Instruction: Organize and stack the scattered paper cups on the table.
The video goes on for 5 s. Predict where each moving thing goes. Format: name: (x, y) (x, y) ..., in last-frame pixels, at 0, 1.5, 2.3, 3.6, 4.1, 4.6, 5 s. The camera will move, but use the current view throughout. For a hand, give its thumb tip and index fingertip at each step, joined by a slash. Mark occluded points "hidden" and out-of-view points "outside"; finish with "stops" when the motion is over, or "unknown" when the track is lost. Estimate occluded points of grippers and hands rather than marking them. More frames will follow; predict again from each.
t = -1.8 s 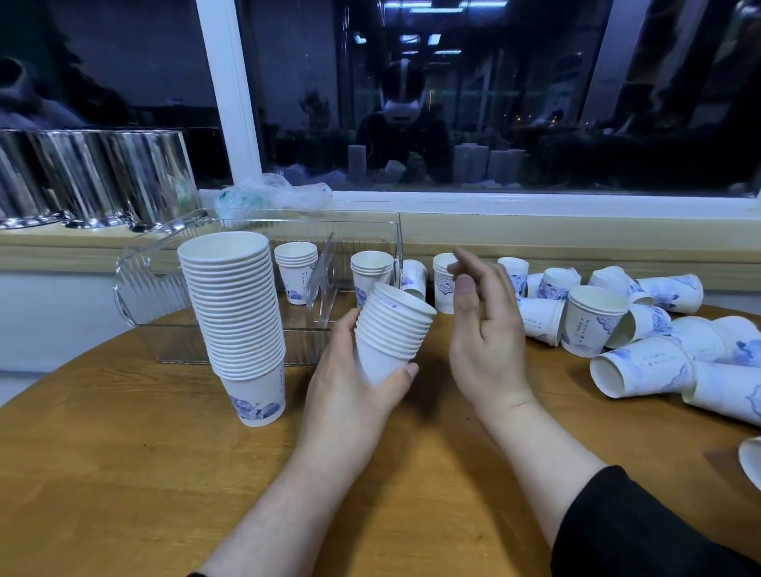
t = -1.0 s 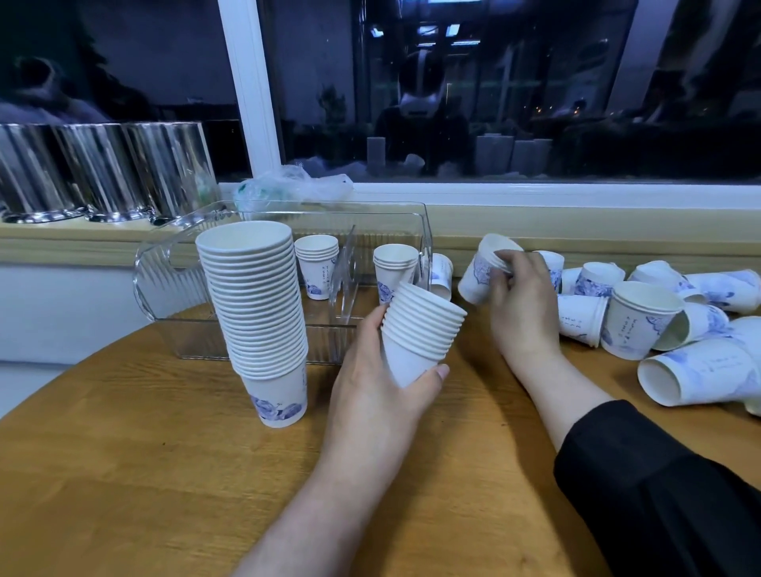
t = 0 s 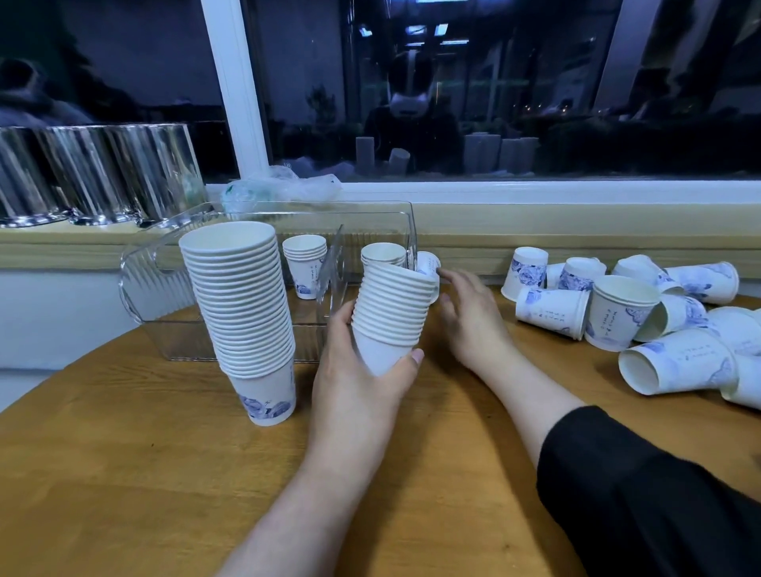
short stack of small paper cups: (390, 321) (407, 329) (428, 352) (453, 346) (442, 343) (418, 323) (426, 312)
small blue-patterned paper cup: (428, 271) (478, 280) (522, 287) hidden hidden hidden hidden
small blue-patterned paper cup: (553, 310) (553, 310) hidden (553, 308) (550, 267) (433, 285) hidden
left hand: (420, 355)/(370, 302) (430, 373)/(385, 309) (443, 405)/(409, 327) (467, 402)/(431, 322) (454, 397)/(423, 322) (440, 380)/(397, 307) (439, 366)/(395, 286)
right hand: (444, 297)/(440, 273) (482, 284)/(518, 239) (540, 293)/(551, 269) (567, 326)/(564, 310) (593, 280)/(606, 256) (478, 289)/(454, 262) (405, 333)/(458, 256)

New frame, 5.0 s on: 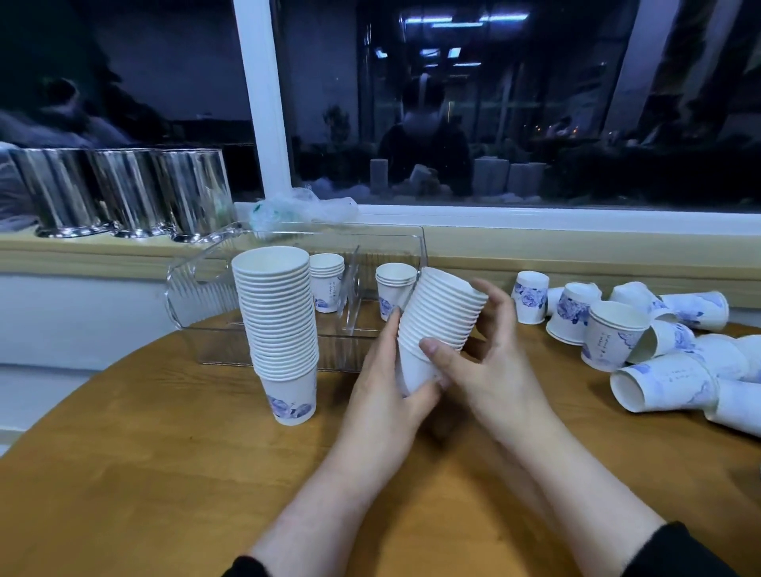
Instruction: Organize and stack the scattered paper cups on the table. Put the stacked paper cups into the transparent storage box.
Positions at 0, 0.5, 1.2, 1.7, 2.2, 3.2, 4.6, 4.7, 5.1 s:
short stack of small paper cups: (435, 330) (428, 228) (390, 244) (393, 270) stops
tall stack of paper cups: (281, 333) (281, 333) (270, 318) (277, 322) (267, 271) (310, 191) (319, 245) stops
left hand: (446, 378)/(408, 306) (299, 328)/(194, 279) (305, 343)/(249, 294) (304, 376)/(264, 311) (291, 338)/(245, 274) (252, 307)/(256, 293) (559, 413)/(549, 361) (558, 408)/(549, 357) (550, 400)/(545, 352)
right hand: (417, 347)/(465, 283) (415, 229)/(469, 179) (372, 225)/(401, 200) (253, 283)/(267, 240) (244, 291)/(295, 197) (293, 190)/(336, 130) (610, 374)/(644, 342) (625, 366)/(679, 341) (646, 362)/(700, 345)

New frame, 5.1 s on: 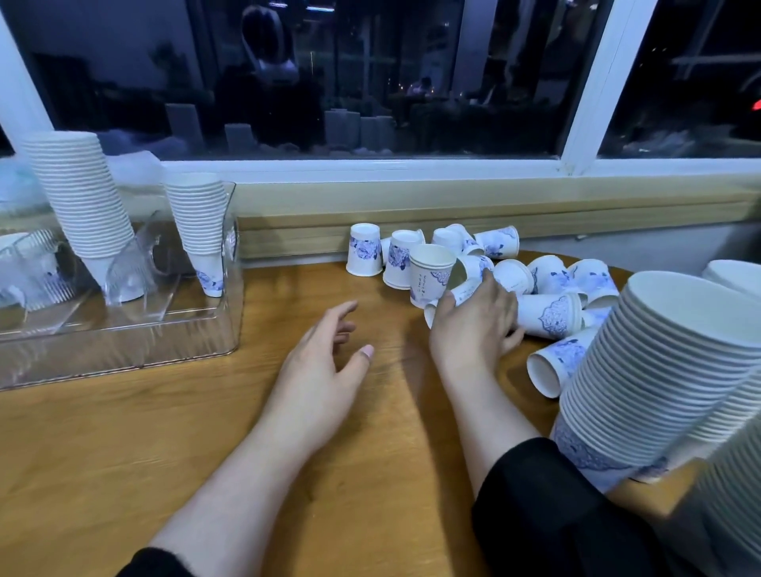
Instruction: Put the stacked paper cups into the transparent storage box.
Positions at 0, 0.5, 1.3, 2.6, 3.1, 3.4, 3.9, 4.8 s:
blue-patterned paper cup: (454, 301) (334, 322) (289, 320) outside hidden hidden hidden hidden
few nested paper cups with writing: (430, 274) (430, 274) (397, 232) outside (7, 252) stops
tall stack of large paper cups: (648, 378) (648, 378) (648, 378) (648, 378) (648, 378) (648, 378) (648, 378) (562, 377)
tall stack of large paper cups: (728, 506) (728, 506) (728, 506) (728, 506) (728, 506) (728, 506) (728, 506) (662, 441)
left hand: (366, 346)/(359, 300) (363, 354)/(323, 280) (324, 343)/(289, 280) outside outside (194, 390)/(195, 360) (558, 505)/(522, 407) (645, 474)/(534, 389)
right hand: (451, 293)/(489, 271) (354, 310)/(339, 286) (415, 245)/(411, 229) outside outside (243, 394)/(231, 387) outside/(682, 515) (655, 567)/(741, 437)

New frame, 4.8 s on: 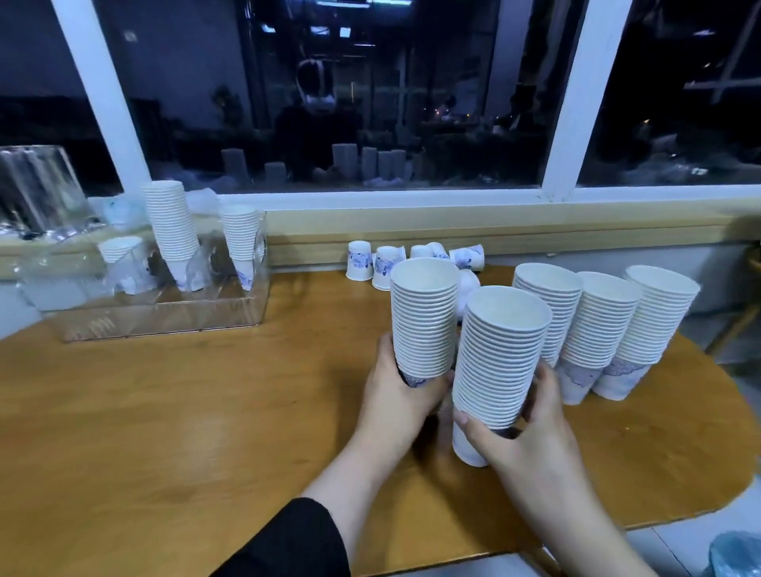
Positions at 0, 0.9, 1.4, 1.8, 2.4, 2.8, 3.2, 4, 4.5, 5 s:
tall stack of large paper cups: (423, 324) outside outside (1, 294) (10, 294) (14, 296) (20, 296) (26, 295) (5, 293) (39, 214)
tall stack of large paper cups: (496, 371) (58, 186) (87, 234) (78, 163) (84, 187) (85, 193) (99, 226) (110, 223) (110, 207) (110, 207)
left hand: (462, 376)/(419, 336) (17, 333)/outside (16, 333)/outside (23, 325)/outside (27, 326)/outside (31, 327)/outside (33, 327)/outside (34, 329)/outside (25, 326)/outside (5, 315)/outside
right hand: (457, 421)/(510, 355) (16, 219)/(77, 174) (53, 251)/(105, 224) (45, 182)/(92, 156) (56, 203)/(95, 173) (57, 214)/(99, 175) (56, 226)/(106, 190) (65, 217)/(123, 174) outside outside/(22, 183)

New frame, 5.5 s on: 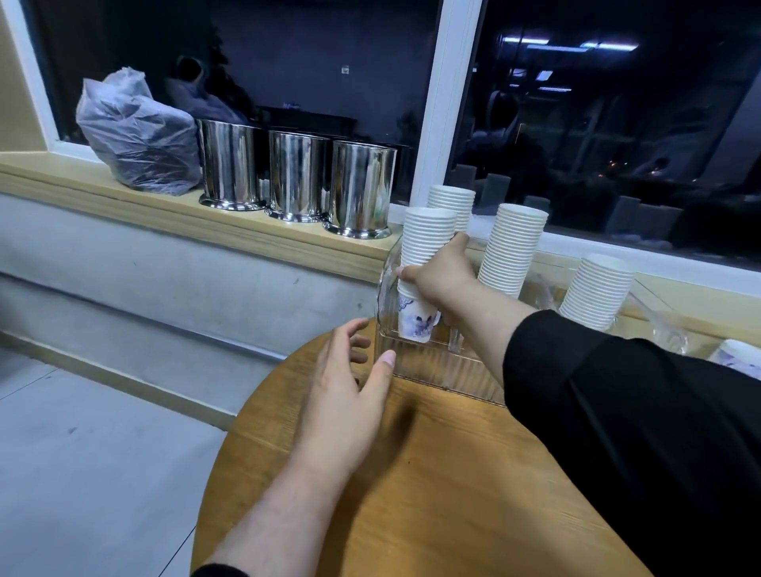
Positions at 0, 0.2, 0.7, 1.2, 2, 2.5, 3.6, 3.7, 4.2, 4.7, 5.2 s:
tall stack of large paper cups: (423, 272) (427, 277) (429, 279) (440, 268) stops
tall stack of large paper cups: hidden hidden hidden hidden hidden hidden (432, 254) (424, 263) (413, 293) (407, 294) (407, 294)
left hand: (385, 355)/(370, 321) (386, 354)/(370, 322) (381, 359)/(374, 332) outside unknown
right hand: (398, 268)/(445, 245) (404, 274)/(451, 253) (427, 257)/(449, 252) outside unknown

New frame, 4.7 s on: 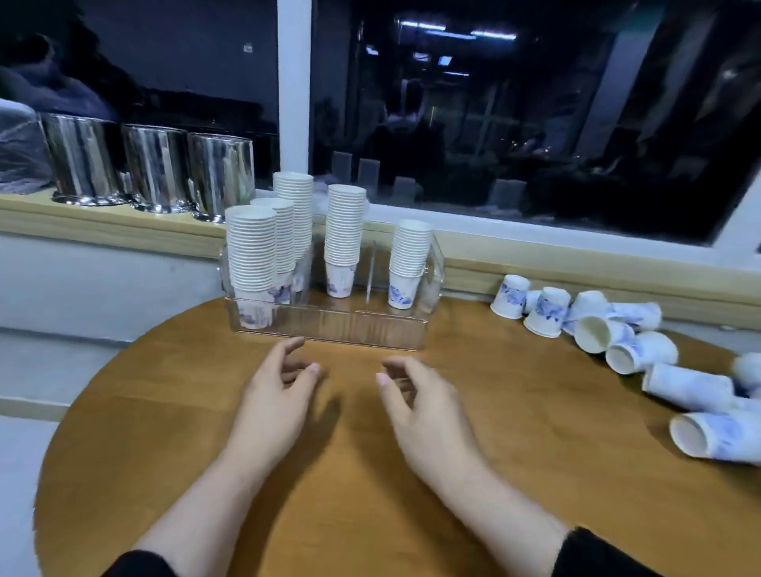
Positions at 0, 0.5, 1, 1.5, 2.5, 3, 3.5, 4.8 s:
tall stack of large paper cups: outside outside outside outside (330, 204) (345, 249) (349, 257) (498, 282)
tall stack of large paper cups: outside outside outside outside (419, 223) (399, 265) (399, 265) (526, 284)
left hand: (315, 365)/(311, 338) (715, 525)/(710, 472) outside outside (357, 236)/(312, 203) (364, 272)/(331, 248) (365, 274)/(327, 248) outside/(717, 394)
right hand: (379, 378)/(377, 367) outside outside outside (390, 251)/(433, 218) (381, 289)/(419, 258) (381, 288)/(422, 261) outside

